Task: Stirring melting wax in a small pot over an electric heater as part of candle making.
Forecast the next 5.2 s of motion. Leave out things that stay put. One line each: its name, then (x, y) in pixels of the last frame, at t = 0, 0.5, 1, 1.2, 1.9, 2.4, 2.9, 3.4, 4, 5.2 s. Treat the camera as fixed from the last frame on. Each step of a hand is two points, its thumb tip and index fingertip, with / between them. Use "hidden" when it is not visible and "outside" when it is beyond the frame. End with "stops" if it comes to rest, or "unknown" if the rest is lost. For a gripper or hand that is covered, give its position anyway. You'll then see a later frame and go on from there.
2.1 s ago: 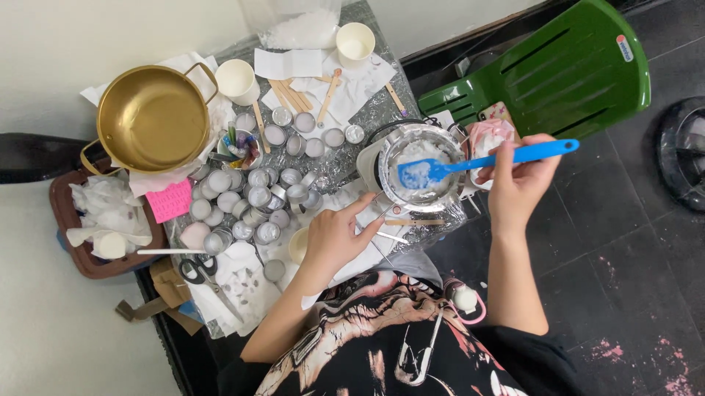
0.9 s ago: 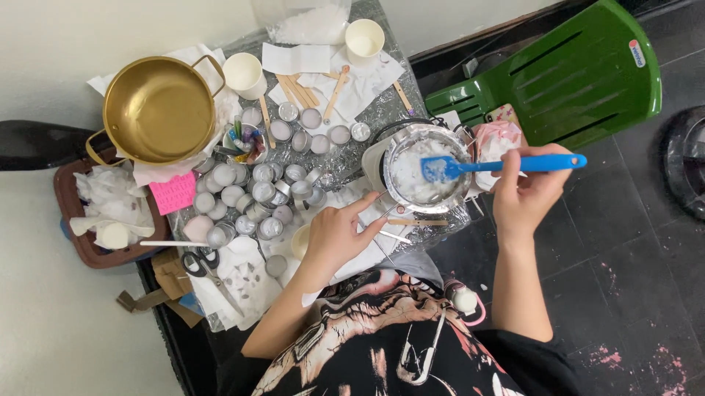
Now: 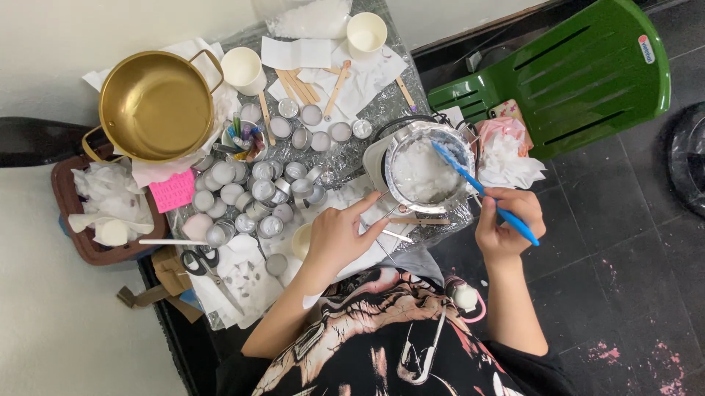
blue silicone spatula: (481, 189) (486, 201) (439, 212) (479, 212) (481, 176) (434, 139) (437, 174) (496, 163) (495, 174) (476, 162)
right hand: (486, 196)/(505, 203) (488, 207)/(501, 215) (438, 234)/(450, 230) (484, 231)/(496, 230) (494, 173)/(505, 169) (435, 134)/(436, 137) (456, 190)/(440, 185) (552, 139)/(529, 156) (541, 155)/(524, 168) (475, 135)/(485, 148)

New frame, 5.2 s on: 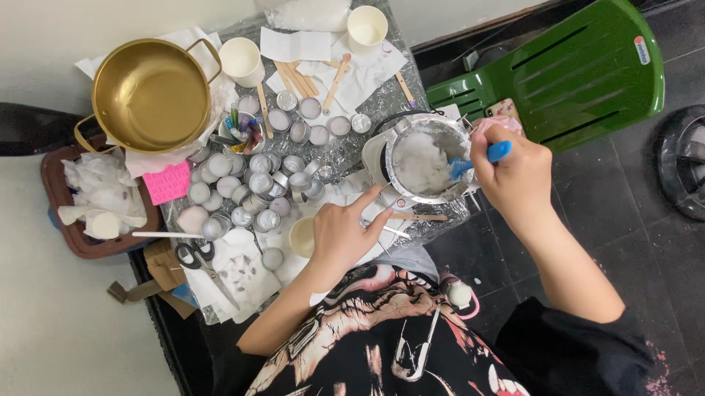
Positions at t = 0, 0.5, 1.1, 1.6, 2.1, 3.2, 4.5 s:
blue silicone spatula: (478, 162) (492, 178) (501, 154) (477, 147) (510, 151) (518, 170) (459, 215)
right hand: (478, 134)/(487, 148) (533, 152)/(509, 171) (554, 120)/(530, 140) (514, 119)/(502, 129) (547, 128)/(544, 133) (554, 155)/(566, 170) (467, 235)/(480, 226)

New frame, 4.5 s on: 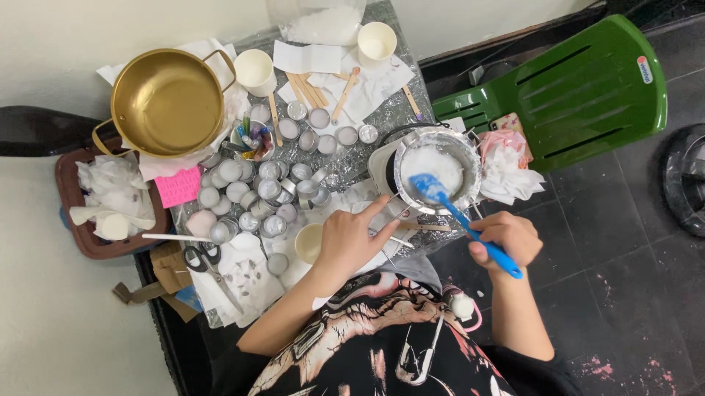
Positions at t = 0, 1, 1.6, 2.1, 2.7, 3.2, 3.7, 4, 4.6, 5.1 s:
blue silicone spatula: (462, 220) (499, 185) (493, 183) (488, 180) (487, 223) (506, 198) (476, 193) (476, 192) (511, 200) (477, 193)
right hand: (469, 240)/(482, 232) (511, 191)/(516, 191) (530, 189)/(517, 190) (508, 172)/(505, 182) (501, 218)/(501, 232) (538, 188)/(529, 202) (498, 191)/(495, 206) (494, 196)/(504, 195) (548, 203)/(551, 206) (494, 194)/(500, 203)

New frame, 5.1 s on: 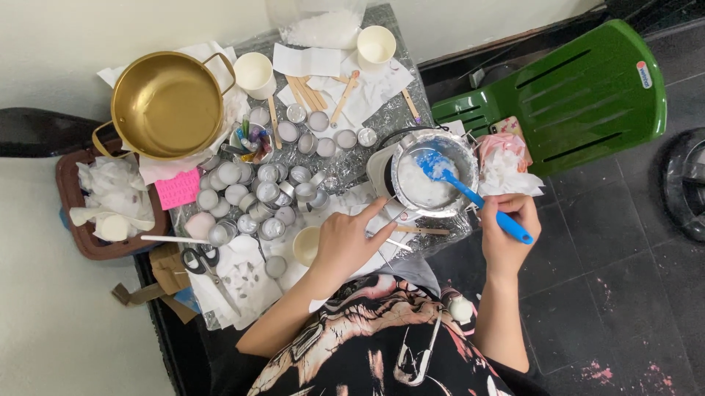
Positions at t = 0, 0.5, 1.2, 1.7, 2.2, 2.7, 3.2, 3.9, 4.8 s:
blue silicone spatula: (474, 197) (468, 196) (492, 201) (508, 195) (499, 178) (474, 171) (479, 220) (498, 197) (471, 181)
right hand: (491, 198)/(497, 206) (487, 200)/(494, 208) (525, 200)/(529, 207) (543, 181)/(546, 187) (532, 161)/(536, 168) (500, 158)/(507, 165) (483, 221)/(503, 228) (520, 181)/(521, 190) (484, 161)/(481, 175)

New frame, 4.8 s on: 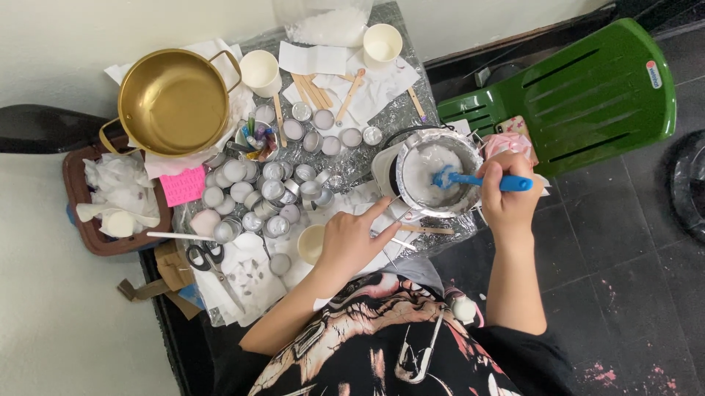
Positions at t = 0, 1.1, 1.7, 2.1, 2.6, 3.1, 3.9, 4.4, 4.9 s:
blue silicone spatula: (479, 180) (485, 178) (501, 175) (478, 177) (502, 191) (508, 195) (513, 183) stops
right hand: (493, 160)/(489, 175) (507, 162)/(504, 170) (538, 154)/(531, 165) (493, 162)/(498, 171) (520, 175)/(518, 182) (552, 176)/(537, 183) (570, 171)/(553, 176) (568, 175)/(555, 179) (562, 172)/(553, 177)

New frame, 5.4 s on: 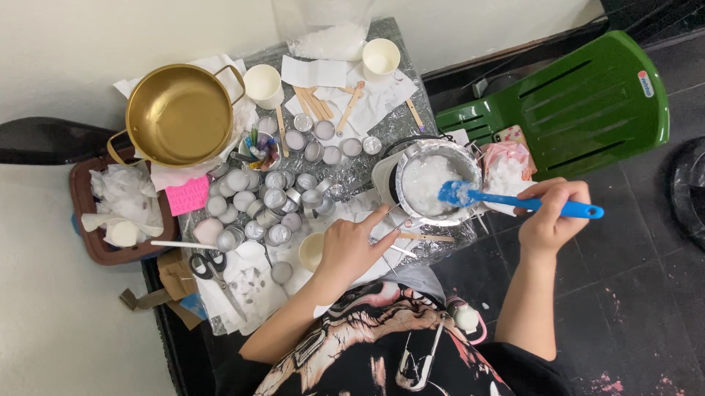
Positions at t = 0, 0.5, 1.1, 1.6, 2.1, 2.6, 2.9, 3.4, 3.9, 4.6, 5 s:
blue silicone spatula: (518, 202) (496, 207) (495, 195) (510, 186) (515, 207) (486, 196) (503, 198) (478, 188) (486, 194) (512, 188) (514, 192)
right hand: (561, 185)/(550, 193) (524, 199)/(519, 202) (533, 179)/(523, 185) (552, 170)/(542, 175) (542, 193)/(535, 194) (510, 172)/(505, 182) (546, 184)/(535, 187) (516, 177)/(509, 183) (523, 186)/(516, 191) (563, 181)/(550, 185) (562, 180)/(551, 187)

